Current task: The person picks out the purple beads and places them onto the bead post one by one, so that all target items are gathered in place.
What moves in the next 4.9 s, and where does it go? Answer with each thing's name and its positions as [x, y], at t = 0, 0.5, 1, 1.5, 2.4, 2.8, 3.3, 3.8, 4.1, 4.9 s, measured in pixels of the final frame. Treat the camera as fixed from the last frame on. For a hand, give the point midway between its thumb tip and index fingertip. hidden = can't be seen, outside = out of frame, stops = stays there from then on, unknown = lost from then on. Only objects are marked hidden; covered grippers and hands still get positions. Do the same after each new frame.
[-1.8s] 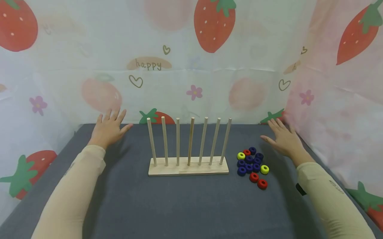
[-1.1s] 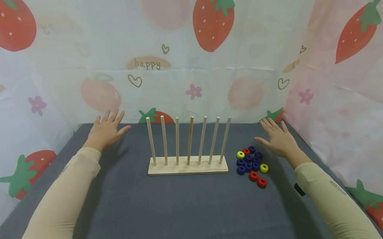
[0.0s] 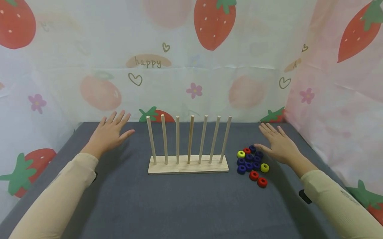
right hand: [250, 135] [248, 138] [248, 140] [250, 141] [254, 134] [254, 136] [256, 138] [255, 140] [254, 142] [252, 148]

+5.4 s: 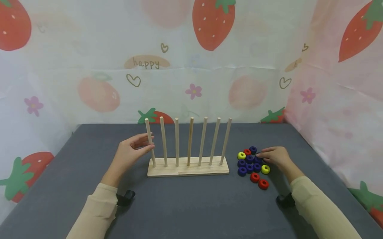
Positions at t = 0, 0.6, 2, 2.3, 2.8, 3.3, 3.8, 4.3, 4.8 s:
purple ring bead: [259, 156] [259, 155] [249, 125] [246, 122] [241, 117] [236, 115] [233, 115] [230, 118] [221, 162]
right hand: [252, 151] [252, 152] [243, 123] [240, 119] [236, 115] [232, 114] [228, 114] [225, 117] [226, 118]

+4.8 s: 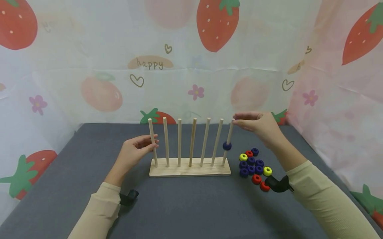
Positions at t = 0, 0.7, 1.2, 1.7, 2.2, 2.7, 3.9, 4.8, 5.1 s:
purple ring bead: [260, 163] [260, 163] [260, 163] [260, 163] [260, 163] [260, 163] [259, 162] [256, 149] [252, 143]
right hand: [228, 119] [241, 125] [249, 132] [254, 138] [256, 146] [255, 152] [251, 157] [249, 144] [245, 139]

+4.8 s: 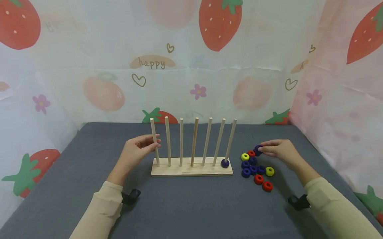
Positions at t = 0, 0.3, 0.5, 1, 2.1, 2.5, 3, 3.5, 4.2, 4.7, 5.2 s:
purple ring bead: [259, 149] [254, 143] [251, 141] [248, 133] [245, 117] [241, 115] [239, 115] [237, 116] [226, 159] stops
right hand: [251, 144] [248, 139] [245, 137] [242, 130] [241, 116] [237, 113] [234, 113] [233, 114] [234, 116] [241, 122] [245, 122]

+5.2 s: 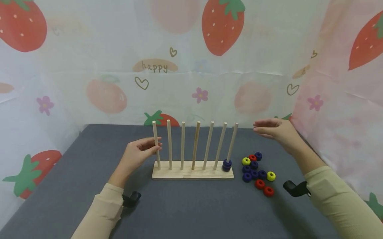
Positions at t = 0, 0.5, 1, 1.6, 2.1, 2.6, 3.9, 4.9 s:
purple ring bead: [258, 156] [258, 156] [258, 156] [258, 156] [258, 156] [258, 155] [260, 150] [253, 136]
right hand: [247, 126] [249, 131] [253, 136] [256, 142] [254, 144] [251, 149] [251, 147] [245, 134]

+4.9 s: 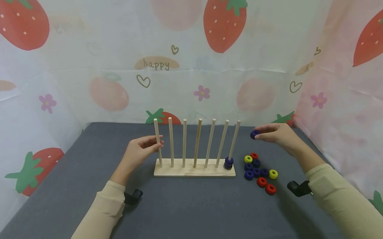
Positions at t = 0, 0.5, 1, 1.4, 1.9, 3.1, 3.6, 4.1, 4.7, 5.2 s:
purple ring bead: [255, 134] [253, 127] [250, 122] [247, 118] [243, 117] [230, 157] stops
right hand: [247, 132] [247, 125] [244, 120] [242, 117] [237, 115] [234, 120] [245, 132] [254, 142] [257, 148] [257, 152]

